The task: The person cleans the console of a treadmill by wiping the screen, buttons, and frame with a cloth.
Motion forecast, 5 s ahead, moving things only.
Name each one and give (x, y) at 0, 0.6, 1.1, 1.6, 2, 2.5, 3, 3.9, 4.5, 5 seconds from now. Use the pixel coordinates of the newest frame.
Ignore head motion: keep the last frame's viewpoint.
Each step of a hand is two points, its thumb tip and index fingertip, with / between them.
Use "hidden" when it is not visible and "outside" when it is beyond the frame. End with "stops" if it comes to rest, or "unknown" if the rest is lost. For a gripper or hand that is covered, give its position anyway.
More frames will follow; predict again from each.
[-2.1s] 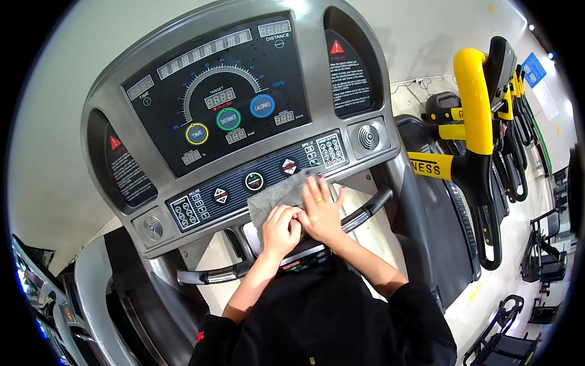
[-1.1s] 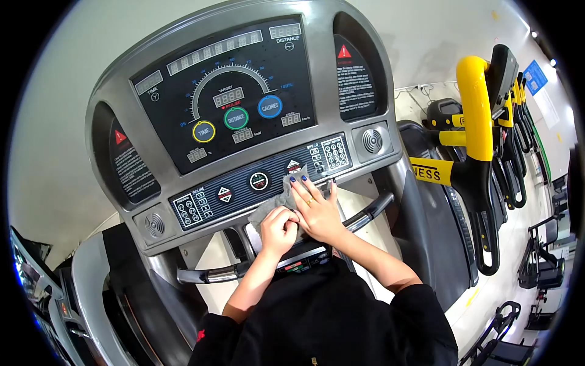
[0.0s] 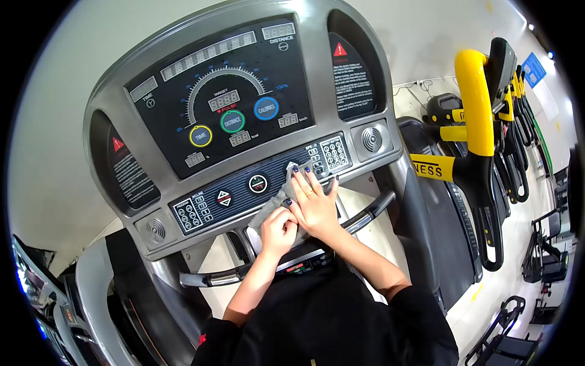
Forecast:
gray cleaning cloth: (285, 203) (286, 206) (276, 200) (273, 201) (271, 203) (267, 198) (266, 204) (259, 213) (257, 218) (262, 217)
left hand: (292, 220)/(293, 221) (292, 220)/(292, 221) (283, 222)/(282, 211) (276, 230)/(263, 207) (275, 235)/(255, 214) (274, 233)/(258, 208) (274, 236)/(258, 211) (261, 237)/(253, 223) (251, 240)/(241, 225) (261, 237)/(249, 217)
right hand: (292, 203)/(295, 179) (294, 207)/(294, 183) (282, 195)/(285, 168) (279, 202)/(284, 174) (238, 216)/(235, 193) (276, 187)/(280, 164) (258, 200)/(255, 178) (267, 200)/(268, 174) (246, 224)/(236, 202) (271, 215)/(268, 191)

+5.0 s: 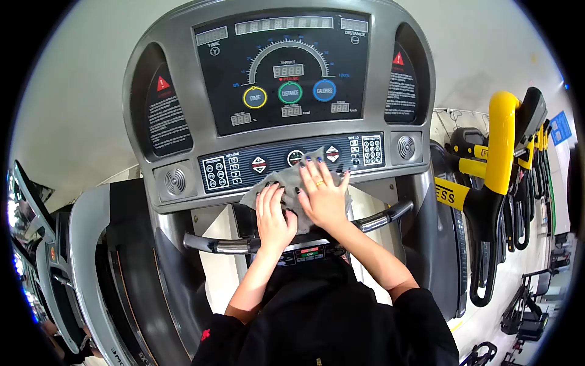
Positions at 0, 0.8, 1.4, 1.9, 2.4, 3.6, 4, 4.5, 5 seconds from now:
gray cleaning cloth: (292, 192) (297, 200) (325, 189) (309, 200) (321, 200) (284, 198) (274, 188) (268, 187) (257, 186)
left hand: (287, 211)/(281, 189) (279, 212)/(276, 189) (331, 198)/(331, 178) (298, 221)/(290, 195) (315, 221)/(311, 193) (269, 211)/(263, 187) (250, 208)/(242, 179) (238, 215)/(231, 183) (222, 204)/(210, 176)
right hand: (301, 192)/(304, 168) (288, 206)/(283, 190) (333, 196)/(335, 178) (295, 216)/(296, 188) (315, 216)/(320, 189) (268, 208)/(273, 183) (248, 184)/(256, 157) (246, 179)/(251, 155) (221, 187)/(222, 163)

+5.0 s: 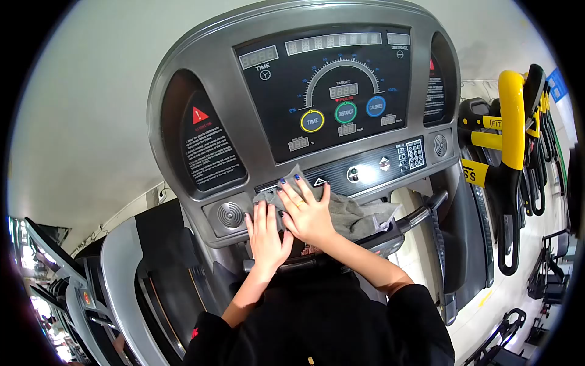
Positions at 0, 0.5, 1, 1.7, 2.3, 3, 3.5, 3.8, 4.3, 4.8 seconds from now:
gray cleaning cloth: (322, 207) (319, 209) (325, 218) (323, 220) (324, 223) (312, 217) (315, 216) (312, 217) (316, 215) (318, 217)
left hand: (287, 230)/(271, 204) (303, 223)/(296, 197) (299, 242)/(295, 219) (294, 252)/(292, 228) (296, 259)/(293, 237) (284, 255)/(276, 226) (285, 254)/(276, 226) (289, 244)/(277, 216) (298, 234)/(293, 205) (308, 236)/(305, 207)
right hand: (285, 214)/(283, 191) (310, 204)/(320, 180) (301, 227)/(303, 207) (298, 234)/(298, 216) (295, 239)/(296, 217) (287, 217)/(290, 195) (289, 214)/(290, 195) (299, 218)/(297, 197) (334, 210)/(330, 204) (330, 212)/(328, 209)

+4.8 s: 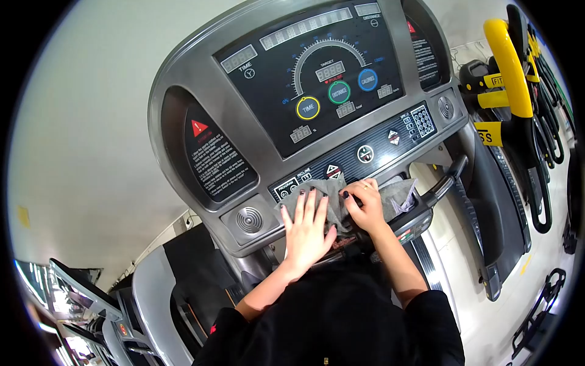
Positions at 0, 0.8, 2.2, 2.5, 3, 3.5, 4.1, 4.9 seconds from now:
gray cleaning cloth: (336, 204) (330, 204) (351, 204) (335, 210) (337, 208) (323, 206) (333, 207) (342, 202)
left hand: (330, 227)/(321, 197) (300, 226)/(292, 199) (344, 236)/(339, 203) (303, 247)/(296, 217) (330, 231)/(313, 203) (294, 222)/(277, 195) (322, 220)/(312, 192) (335, 211)/(325, 181)
right hand: (347, 197)/(345, 194) (349, 196)/(347, 194) (363, 183)/(352, 186) stops

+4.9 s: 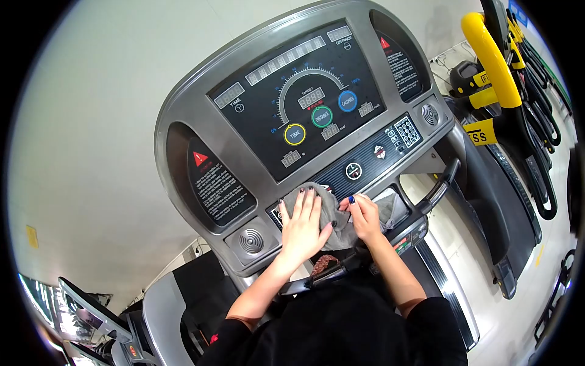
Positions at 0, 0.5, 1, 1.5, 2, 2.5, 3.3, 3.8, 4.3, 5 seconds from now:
gray cleaning cloth: (335, 218) (335, 216) (344, 210) (342, 222) (347, 218) (342, 210) (340, 212) (330, 221) (322, 216) (326, 215)
left hand: (329, 227)/(317, 199) (332, 222)/(320, 193) (345, 206)/(334, 178) (334, 239)/(329, 210) (347, 235)/(339, 206) (337, 211)/(322, 185) (336, 215)/(326, 188) (323, 230)/(320, 207) (303, 230)/(305, 223) (318, 222)/(316, 204)
right hand: (350, 200)/(344, 205) (351, 200)/(344, 204) (358, 197)/(349, 200) (354, 197)/(346, 201) (359, 195)/(350, 201) (360, 195)/(351, 200) (360, 194)/(350, 200) (328, 222)/(321, 202) (323, 219)/(321, 198) (330, 215)/(325, 196)

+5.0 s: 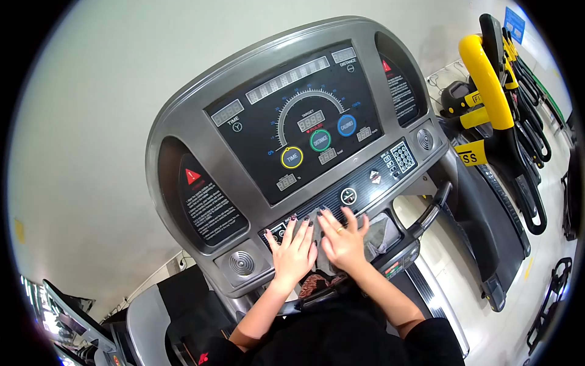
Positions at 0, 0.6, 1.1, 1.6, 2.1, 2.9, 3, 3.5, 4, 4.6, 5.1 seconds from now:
gray cleaning cloth: (320, 240) (324, 240) (331, 243) (344, 234) (350, 231) (348, 225) (350, 227) (344, 227) stops
left hand: (312, 246)/(310, 228) (314, 239)/(311, 218) (326, 249)/(320, 227) (347, 252)/(350, 225) (350, 245)/(355, 221) (356, 227)/(352, 201) (358, 234)/(356, 209) (350, 230)/(345, 202) (347, 239)/(341, 210) (350, 237)/(345, 209) (353, 234)/(345, 208)
right hand: (324, 240)/(320, 221) (320, 237)/(319, 217) (330, 239)/(326, 221) (357, 225)/(352, 214) (361, 226)/(357, 216) (366, 224)/(360, 214) (365, 224)/(360, 214) (357, 227)/(354, 214) (362, 225)/(359, 213) stops

